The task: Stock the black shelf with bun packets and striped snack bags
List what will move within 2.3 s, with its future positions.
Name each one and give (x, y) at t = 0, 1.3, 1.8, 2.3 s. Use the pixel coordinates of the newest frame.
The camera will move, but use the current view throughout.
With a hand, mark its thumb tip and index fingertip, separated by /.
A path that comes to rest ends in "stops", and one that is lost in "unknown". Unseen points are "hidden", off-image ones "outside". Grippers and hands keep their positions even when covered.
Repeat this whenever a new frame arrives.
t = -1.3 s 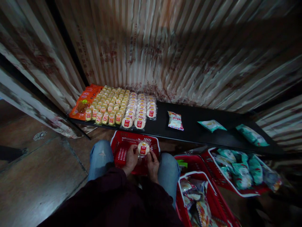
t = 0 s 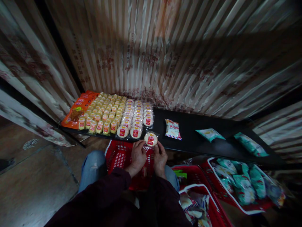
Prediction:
round white bun packet with red label: (151, 139) (151, 127) stops
left hand: (141, 149)/(146, 142) (148, 140)/(149, 130) stops
right hand: (157, 145)/(156, 142) (157, 131)/(155, 130) (155, 130)/(154, 128) (153, 128)/(153, 125)

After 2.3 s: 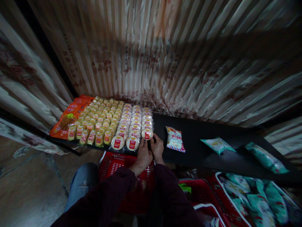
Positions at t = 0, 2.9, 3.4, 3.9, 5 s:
left hand: (147, 152)/(148, 140) (128, 183)/(128, 177) unknown

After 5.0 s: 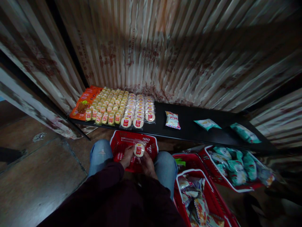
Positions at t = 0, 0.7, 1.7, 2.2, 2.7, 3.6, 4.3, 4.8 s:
round white bun packet with red label: (139, 150) (142, 145) (138, 149) (138, 148) (144, 149) (145, 147) (150, 140) (153, 131)
left hand: (136, 147)/(136, 147) (141, 147)/(141, 147) (134, 146)/(136, 147) (136, 147)/(138, 148) (141, 152)/(140, 150) (143, 149)/(142, 146) (144, 144)/(145, 140) (146, 136)/(147, 131)
right hand: (142, 152)/(142, 150) (143, 149)/(143, 147) (145, 153)/(143, 149) (142, 153)/(141, 150) (144, 151)/(143, 149) (149, 148)/(148, 145) (155, 143)/(154, 139) (158, 134)/(157, 131)

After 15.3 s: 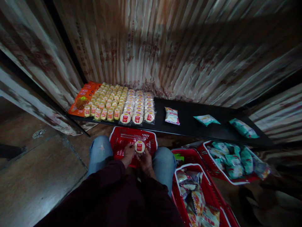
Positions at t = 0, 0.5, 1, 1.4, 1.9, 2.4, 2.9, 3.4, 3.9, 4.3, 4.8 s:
round white bun packet with red label: (140, 147) (141, 146) (139, 143) (137, 146) (135, 148) (139, 147) (139, 148) (142, 143) (148, 136) (150, 129) (151, 123)
left hand: (136, 145)/(135, 146) (139, 148)/(139, 147) (141, 146)/(140, 147) (137, 145)/(137, 145) (134, 146)/(135, 148) (138, 148)/(137, 149) (138, 150)/(136, 149) (139, 144)/(138, 143) (143, 140)/(143, 137) (145, 133)/(145, 130) (146, 131)/(147, 124)

